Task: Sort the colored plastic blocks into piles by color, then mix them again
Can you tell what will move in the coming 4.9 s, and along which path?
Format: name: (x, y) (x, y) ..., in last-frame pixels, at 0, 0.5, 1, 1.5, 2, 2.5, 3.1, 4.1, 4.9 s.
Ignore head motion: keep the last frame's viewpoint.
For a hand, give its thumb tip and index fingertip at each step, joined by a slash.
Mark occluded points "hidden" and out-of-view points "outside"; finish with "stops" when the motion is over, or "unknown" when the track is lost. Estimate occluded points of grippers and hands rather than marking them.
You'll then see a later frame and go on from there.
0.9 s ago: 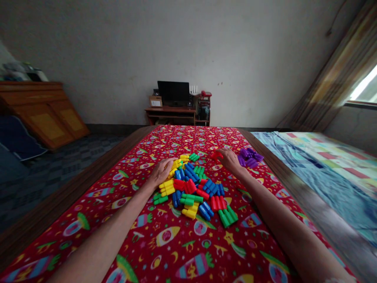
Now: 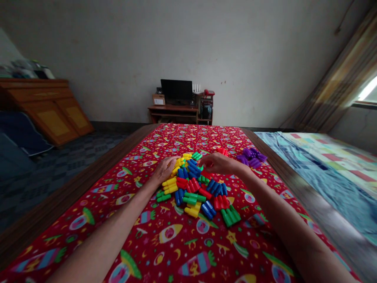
red plastic block: (193, 186) (193, 186) (192, 185) (213, 156) stops
red plastic block: (182, 183) (182, 183) (182, 183) (182, 183) (181, 184) (222, 155) hidden hidden hidden
red plastic block: (205, 193) (205, 193) (205, 193) (205, 193) (205, 193) (205, 193) (205, 193) (203, 187) (221, 151)
right hand: (207, 169)/(199, 169) (223, 149)/(218, 149) (193, 187)/(185, 185) (219, 153)/(214, 154) (183, 184)/(175, 184) (220, 156)/(218, 153) (204, 185)/(201, 180) (207, 192)/(198, 189) (220, 151)/(217, 151)

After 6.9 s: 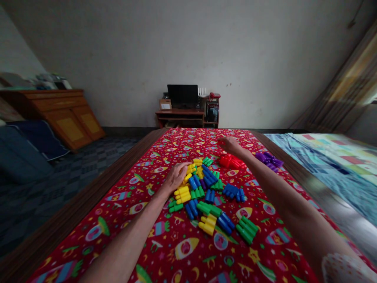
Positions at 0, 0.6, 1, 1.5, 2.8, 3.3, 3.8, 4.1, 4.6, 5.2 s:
purple plastic block: hidden hidden hidden hidden hidden (205, 184) (205, 184) (204, 181) (206, 179) (277, 155)
left hand: (187, 167)/(191, 166) (187, 166)/(192, 164) (187, 166)/(192, 165) (187, 166)/(192, 164) (187, 166)/(191, 165) (196, 170)/(199, 166) (194, 173)/(193, 175) (183, 164)/(188, 161) (190, 166)/(195, 162) (190, 167)/(195, 167)
right hand: (221, 145)/(218, 146) (240, 148)/(238, 152) (237, 149)/(232, 154) (219, 172)/(213, 165) (209, 179)/(203, 175) (214, 185)/(204, 165) (213, 187)/(210, 187) (203, 186)/(202, 181) (206, 185)/(202, 179) (276, 158)/(274, 154)

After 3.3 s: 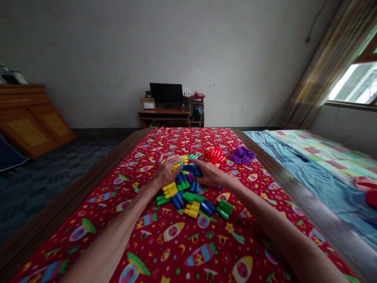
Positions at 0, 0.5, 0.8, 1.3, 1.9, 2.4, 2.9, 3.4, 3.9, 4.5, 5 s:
purple plastic block: (190, 178) (190, 178) (189, 176) (191, 174) (251, 149) hidden hidden hidden hidden hidden hidden
blue plastic block: hidden hidden hidden hidden (214, 179) (214, 179) (214, 179) (214, 179) (214, 179) (213, 179) (212, 160)
left hand: (181, 167)/(184, 163) (178, 168)/(179, 171) (168, 162)/(173, 159) (175, 163)/(180, 160) (175, 163)/(180, 164) (155, 164)/(162, 160) (157, 165)/(164, 163) (158, 166)/(165, 164) (157, 166)/(165, 165) (162, 164)/(167, 159) (165, 165)/(170, 162)
right hand: (198, 178)/(188, 161) (197, 180)/(194, 180) (188, 180)/(188, 176) (190, 179)/(187, 174) (250, 151)/(248, 148) (250, 148)/(248, 148) (247, 161)/(249, 160) (258, 159)/(257, 159) unknown

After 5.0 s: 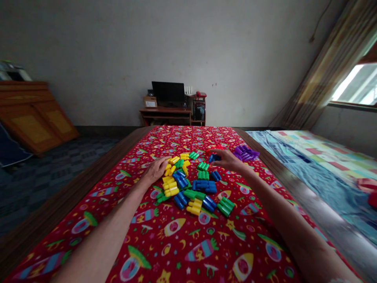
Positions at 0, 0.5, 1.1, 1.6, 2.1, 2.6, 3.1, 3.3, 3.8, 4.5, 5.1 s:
blue plastic block: (213, 158) (256, 166) (261, 169) (261, 169) (261, 169) (261, 169) hidden hidden hidden hidden hidden
blue plastic block: (216, 176) (216, 176) (217, 175) (255, 166) (257, 172) (257, 172) hidden hidden hidden hidden hidden
blue plastic block: (210, 187) (210, 187) (210, 187) (210, 187) (211, 181) (210, 175) (247, 166) (249, 167) hidden hidden hidden
blue plastic block: hidden hidden hidden (181, 177) (181, 177) (200, 172) (199, 167) (199, 168) (215, 171) hidden hidden
blue plastic block: (199, 186) (199, 186) (199, 186) (199, 186) (199, 186) (199, 186) (199, 186) (199, 186) (199, 186) (199, 185) (233, 166)
left hand: (167, 162)/(171, 159) (166, 162)/(171, 159) (166, 162)/(171, 159) (165, 162)/(171, 160) (165, 162)/(171, 159) (203, 174)/(202, 176) (195, 167)/(195, 170) (196, 168)/(195, 171) (203, 176)/(203, 178) (192, 187)/(198, 178) (192, 184)/(192, 180)
right hand: (212, 164)/(208, 156) (255, 170)/(254, 169) (219, 176)/(213, 176) (250, 167)/(245, 163) (213, 190)/(206, 184) (210, 180)/(204, 170) (246, 170)/(242, 162) (249, 170)/(243, 161) (223, 173)/(221, 176) (266, 167)/(267, 168) (230, 168)/(232, 168)

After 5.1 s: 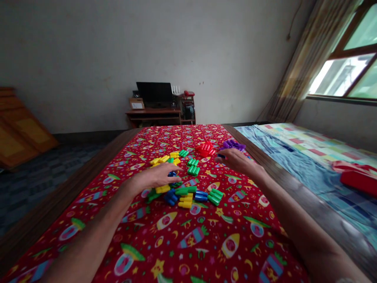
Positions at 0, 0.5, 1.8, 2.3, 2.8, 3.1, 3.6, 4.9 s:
blue plastic block: (220, 159) (248, 166) hidden hidden hidden hidden hidden hidden
blue plastic block: (173, 175) (181, 175) (211, 157) (242, 165) hidden hidden hidden hidden
blue plastic block: hidden (175, 184) (184, 169) (186, 171) (202, 170) (246, 160) hidden hidden
left hand: (181, 179)/(182, 176) (175, 180)/(177, 174) (187, 177)/(190, 163) (188, 178)/(192, 163) (199, 174)/(197, 163) (191, 165)/(191, 163) (172, 184)/(178, 175) unknown
right hand: (217, 161)/(219, 161) (245, 158)/(245, 159) (214, 162)/(209, 158) (243, 159)/(239, 156) (208, 169)/(201, 169) (250, 152)/(245, 152) (214, 169)/(213, 173) (248, 156)/(248, 157)

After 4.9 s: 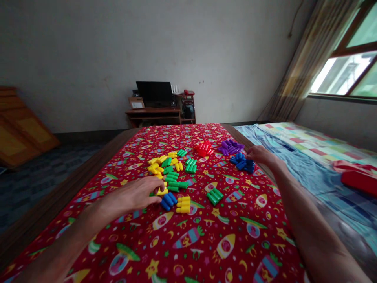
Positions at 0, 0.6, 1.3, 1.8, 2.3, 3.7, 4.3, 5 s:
blue plastic block: hidden (171, 203) (233, 141) hidden hidden hidden hidden hidden
right hand: (246, 156)/(247, 157) (240, 150)/(242, 151) (237, 146)/(235, 148) (249, 154)/(252, 159) (226, 159)/(226, 162) (204, 163)/(198, 166) (212, 159)/(204, 160) (187, 177)/(182, 171)

